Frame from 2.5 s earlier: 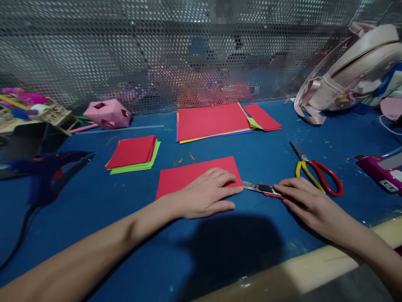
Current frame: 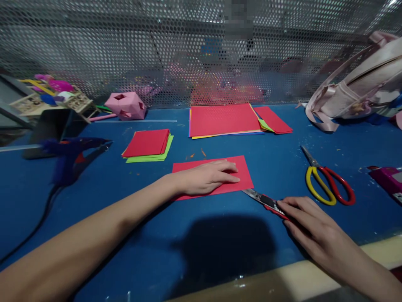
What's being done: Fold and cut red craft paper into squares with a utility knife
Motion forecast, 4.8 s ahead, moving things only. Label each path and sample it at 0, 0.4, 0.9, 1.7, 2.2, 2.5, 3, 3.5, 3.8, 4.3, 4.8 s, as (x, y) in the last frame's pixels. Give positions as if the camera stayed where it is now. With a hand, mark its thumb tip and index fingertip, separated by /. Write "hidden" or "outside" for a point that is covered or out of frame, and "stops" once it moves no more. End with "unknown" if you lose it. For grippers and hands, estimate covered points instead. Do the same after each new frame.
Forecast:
red and black utility knife: (267, 202) (265, 202) (262, 202) (255, 202) (250, 203) (248, 203) (243, 203) (239, 203) (240, 203) (235, 202) (233, 202)
left hand: (228, 180)/(239, 184) (220, 181)/(236, 183) (220, 182)/(236, 184) (221, 181)/(236, 183) (221, 182)/(236, 183) (221, 182)/(237, 184) (222, 182)/(237, 183) (223, 180)/(232, 182) (211, 181)/(227, 179) stops
right hand: (289, 221)/(274, 205) (287, 223)/(273, 206) (284, 222)/(269, 206) (278, 221)/(263, 207) (272, 222)/(258, 207) (269, 221)/(253, 207) (265, 221)/(250, 209) (261, 219)/(246, 209) (261, 221)/(247, 208) (256, 219)/(242, 207) (253, 218)/(240, 207)

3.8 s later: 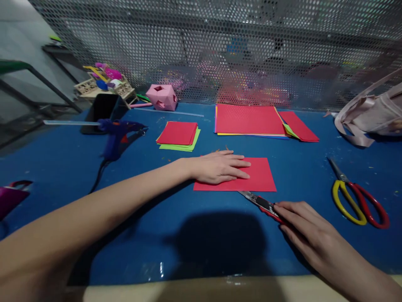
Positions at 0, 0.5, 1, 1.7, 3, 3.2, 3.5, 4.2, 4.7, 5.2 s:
red and black utility knife: (263, 204) (258, 203) (255, 202) (249, 202) (231, 203) (227, 202) (223, 202) (214, 201) (212, 201) (205, 211)
right hand: (285, 226)/(271, 211) (281, 223)/(266, 209) (277, 221)/(264, 209) (271, 222)/(257, 209) (253, 220)/(238, 209) (249, 219)/(235, 208) (245, 219)/(233, 208) (237, 217)/(226, 207) (234, 218)/(223, 208) (234, 222)/(219, 217)

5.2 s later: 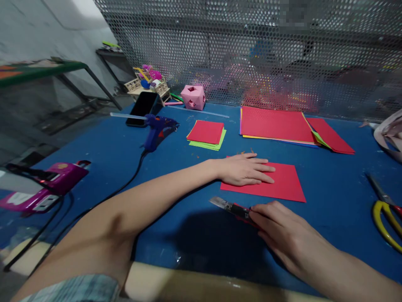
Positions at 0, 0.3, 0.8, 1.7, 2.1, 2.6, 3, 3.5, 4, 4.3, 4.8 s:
red and black utility knife: (239, 211) (293, 163) (337, 161) (352, 179) stops
folded red paper piece: (262, 177) (262, 177) (262, 177) (263, 179) (264, 179) (259, 177) (258, 177) (263, 179) (267, 124) (286, 136) (284, 173)
flat red paper strip: hidden hidden hidden hidden hidden hidden hidden (278, 162) (265, 155) (276, 157) (277, 155)
left hand: (259, 184)/(273, 183) (258, 185)/(270, 182) (260, 188)/(268, 163) (251, 195)/(273, 184) (250, 192)/(272, 182) (259, 191)/(263, 165) (254, 190)/(260, 174) (253, 165)/(250, 166) (248, 122)/(243, 120) (260, 135)/(258, 137) (275, 166)/(269, 142)
right hand: (264, 228)/(247, 220) (308, 185)/(296, 171) (344, 177)/(343, 174) (290, 175)/(284, 165) (288, 189)/(284, 166) (291, 181)/(283, 178) (291, 179)/(284, 175) (301, 179)/(295, 179) (269, 169)/(270, 175) (319, 147)/(287, 164) (311, 161)/(310, 157)

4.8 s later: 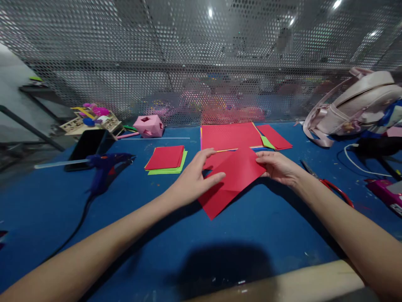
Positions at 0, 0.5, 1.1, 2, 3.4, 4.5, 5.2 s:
folded red paper piece: (230, 178) (242, 184) (240, 186) (234, 193) (235, 195) stops
left hand: (224, 174)/(218, 154) (230, 200)/(235, 187) (242, 227)/(245, 203) (257, 281)/(244, 231) (253, 265)/(241, 228) (249, 263)/(241, 227) (248, 259)/(241, 224)
right hand: (254, 161)/(254, 158) (256, 157)/(253, 157) (238, 178)/(237, 183) (243, 213)/(238, 215) (244, 217)/(243, 221) (249, 217)/(245, 222) (259, 215)/(249, 224)

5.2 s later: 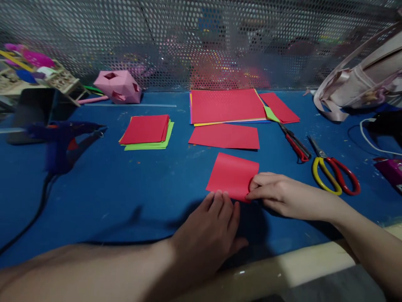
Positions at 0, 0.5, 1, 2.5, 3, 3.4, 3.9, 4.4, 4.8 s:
left hand: (244, 239)/(237, 205) (250, 237)/(241, 202) (252, 245)/(252, 208) (256, 245)/(243, 204) (256, 245)/(244, 201) (255, 244)/(244, 201) (253, 245)/(245, 201) (254, 245)/(243, 202) (254, 242)/(245, 201)
right hand: (259, 197)/(247, 206) (264, 199)/(246, 209) (224, 225)/(206, 188) (238, 208)/(225, 172) (224, 194)/(218, 161) (251, 201)/(241, 165) (247, 209)/(236, 171) (228, 192)/(220, 159) (266, 203)/(254, 171)

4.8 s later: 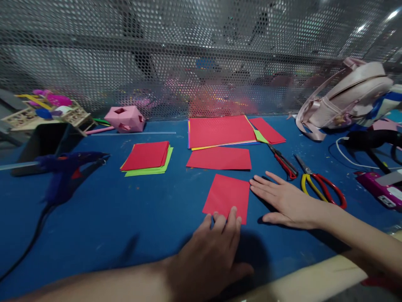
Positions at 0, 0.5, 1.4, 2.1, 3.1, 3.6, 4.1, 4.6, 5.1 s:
folded red paper piece: (227, 197) (226, 197) (226, 199) (226, 200) (237, 175) (226, 187) (224, 170) (220, 183) (222, 183)
left hand: (252, 267)/(241, 222) (251, 261)/(240, 223) (221, 179)/(226, 177) (220, 183)/(224, 180) (222, 197)/(232, 196) (209, 210)/(211, 213) (200, 209)/(213, 198) (220, 219)/(230, 210) (222, 222)/(229, 215)
right hand: (260, 222)/(248, 190) (243, 190)/(238, 181) (241, 190)/(237, 180) (243, 190)/(242, 189) (258, 194)/(246, 199) (243, 202)/(243, 206) (253, 198)/(240, 194) (239, 205)/(228, 200) (261, 203)/(249, 199)

